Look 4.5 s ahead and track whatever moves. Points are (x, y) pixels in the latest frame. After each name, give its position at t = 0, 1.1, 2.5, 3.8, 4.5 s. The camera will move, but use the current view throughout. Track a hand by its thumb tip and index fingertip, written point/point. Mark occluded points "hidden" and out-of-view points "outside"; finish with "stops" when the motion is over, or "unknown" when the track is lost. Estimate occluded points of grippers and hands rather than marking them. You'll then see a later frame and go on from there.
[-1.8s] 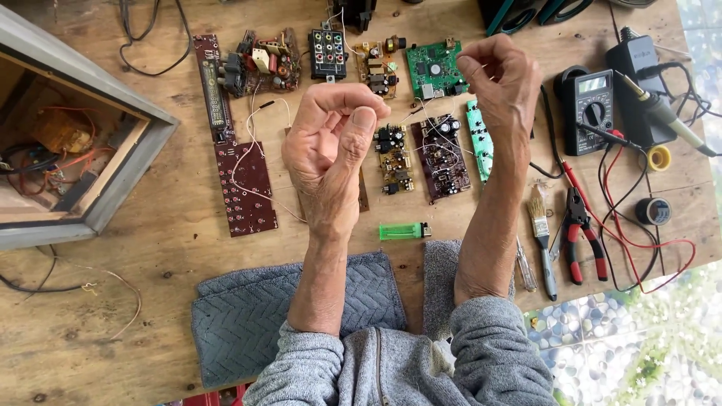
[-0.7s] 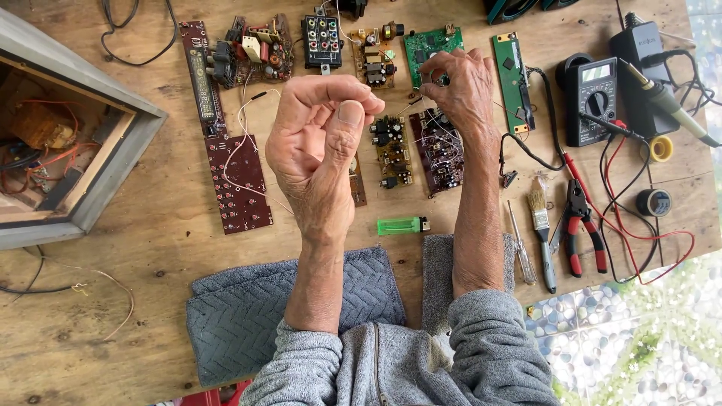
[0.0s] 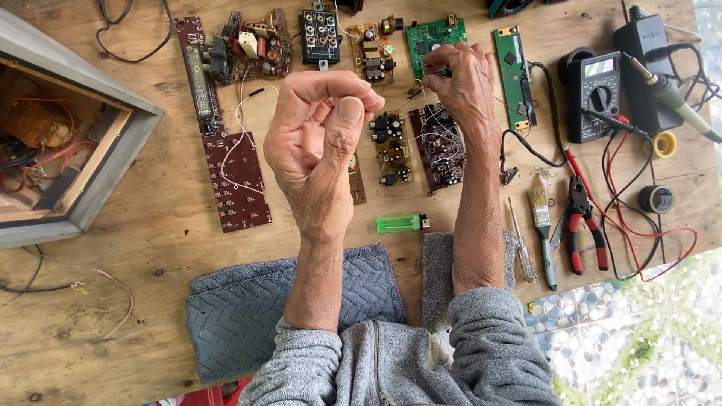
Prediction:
left hand: (352, 105)/(356, 95) (438, 111)/(436, 91) (464, 141)/(463, 92) (468, 145)/(465, 95) (472, 146)/(458, 94)
right hand: (424, 81)/(423, 62) (422, 91)/(426, 76) (481, 74)/(481, 72) (487, 77)/(487, 73) (467, 61)/(484, 74)

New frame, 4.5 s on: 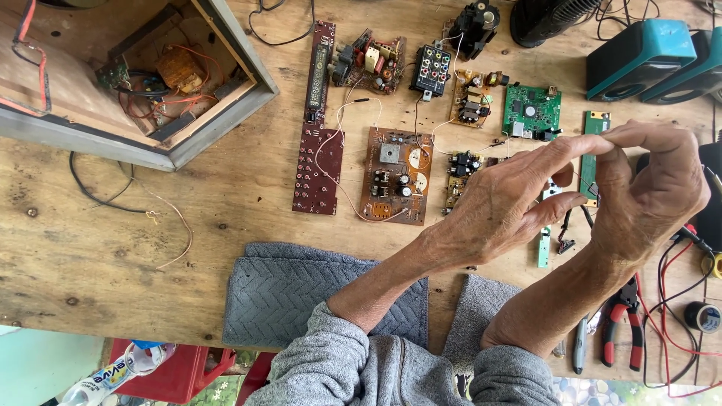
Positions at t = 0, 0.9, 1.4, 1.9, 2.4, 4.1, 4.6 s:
left hand: (583, 198)/(601, 148) (579, 173)/(586, 149) (596, 183)/(614, 158) (561, 179)/(588, 174) (580, 195)/(620, 169) (602, 292)/(654, 282) (546, 174)/(502, 199)
right hand: (601, 124)/(615, 140) (580, 140)/(598, 138) (566, 158)/(588, 143) (560, 160)/(578, 144) (584, 154)/(608, 145) (556, 225)/(536, 207) (507, 198)/(488, 179)

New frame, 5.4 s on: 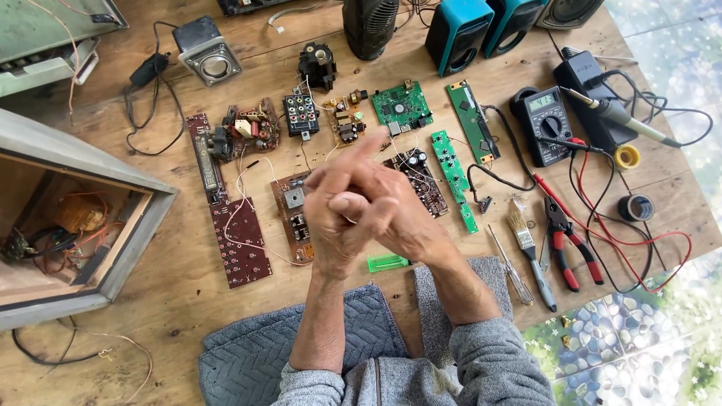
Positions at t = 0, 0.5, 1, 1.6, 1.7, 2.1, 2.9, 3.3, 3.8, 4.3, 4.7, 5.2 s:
left hand: (402, 201)/(393, 155) (335, 179)/(307, 136) (238, 182)/(217, 144) (297, 185)/(264, 142) (291, 184)/(265, 140) (257, 184)/(255, 151) (258, 171)/(268, 146) (248, 179)/(250, 154) (253, 186)/(259, 161) (262, 182)/(264, 162) stops
right hand: (331, 189)/(312, 187) (313, 223)/(274, 188) (312, 248)/(266, 218) (308, 230)/(270, 178) (322, 231)/(278, 190) (330, 266)/(275, 217) (335, 260)/(280, 216) (420, 133)/(427, 127) (428, 146)/(430, 143) (430, 171)/(434, 169) (431, 177)/(433, 174) (428, 176)/(427, 171)

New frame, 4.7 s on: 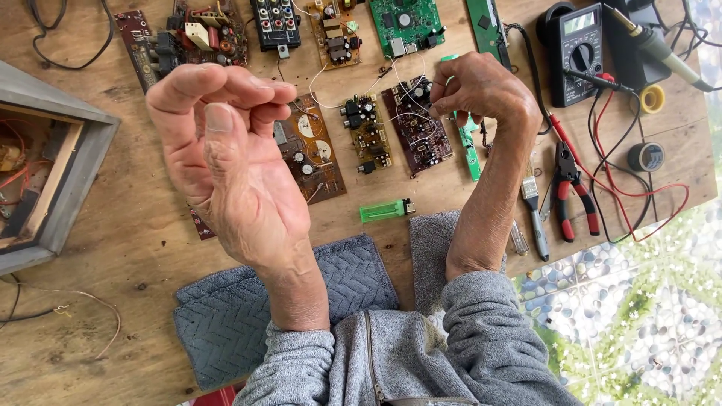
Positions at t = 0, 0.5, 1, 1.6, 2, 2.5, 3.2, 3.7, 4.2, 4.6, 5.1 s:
left hand: (215, 118)/(218, 84) (216, 124)/(216, 82) (219, 120)/(221, 83) (232, 114)/(228, 81) (229, 113)/(228, 77) (232, 109)/(233, 77) (242, 120)/(239, 81) (252, 111)/(246, 79) (253, 106)/(250, 73) (253, 107)/(244, 74) (245, 109)/(242, 73)
right hand: (436, 111)/(440, 107) (433, 110)/(433, 103) (442, 32)/(437, 29) (424, 51)/(422, 28) (427, 49)/(423, 31) (427, 50)/(423, 33) (460, 28)/(459, 24) (448, 30)/(449, 23) (420, 61)/(420, 62) (416, 71)/(417, 70) (396, 78)/(403, 75)

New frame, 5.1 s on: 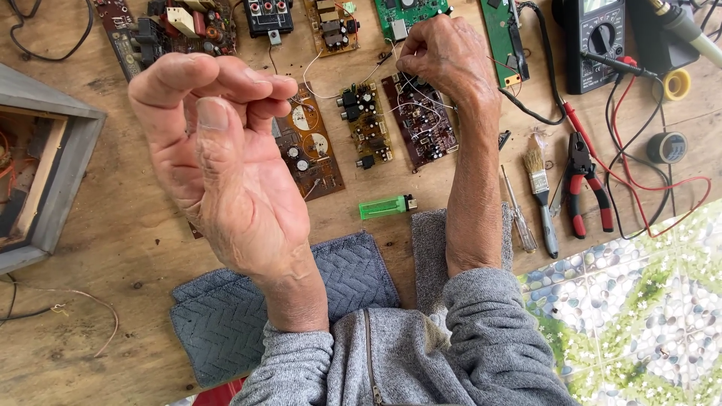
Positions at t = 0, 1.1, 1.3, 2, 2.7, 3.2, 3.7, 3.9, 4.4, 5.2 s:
left hand: (209, 120)/(209, 75) (211, 111)/(205, 79) (211, 109)/(206, 76) (216, 109)/(206, 76) (210, 112)/(202, 76) (204, 113)/(196, 79) (203, 116)/(197, 79) (201, 117)/(193, 82) (205, 119)/(200, 80) (294, 134)/(300, 96)
right hand: (398, 66)/(406, 62) (406, 64)/(407, 59) (411, 68)/(405, 51) (435, 61)/(419, 40) (432, 51)/(421, 42) (433, 55)/(420, 44) (430, 50)/(421, 45) (427, 45)/(420, 42) (407, 46)/(408, 46) (345, 69)/(364, 68)

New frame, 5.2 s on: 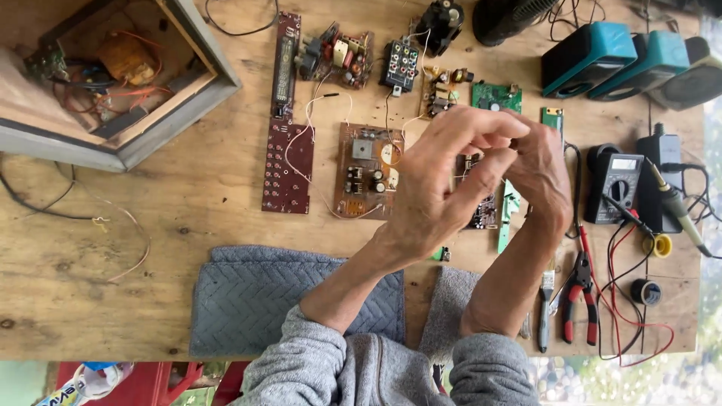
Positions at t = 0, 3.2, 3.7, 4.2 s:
left hand: (509, 156)/(517, 138) (564, 283)/(577, 242) (560, 299)/(587, 221) (556, 302)/(592, 224)

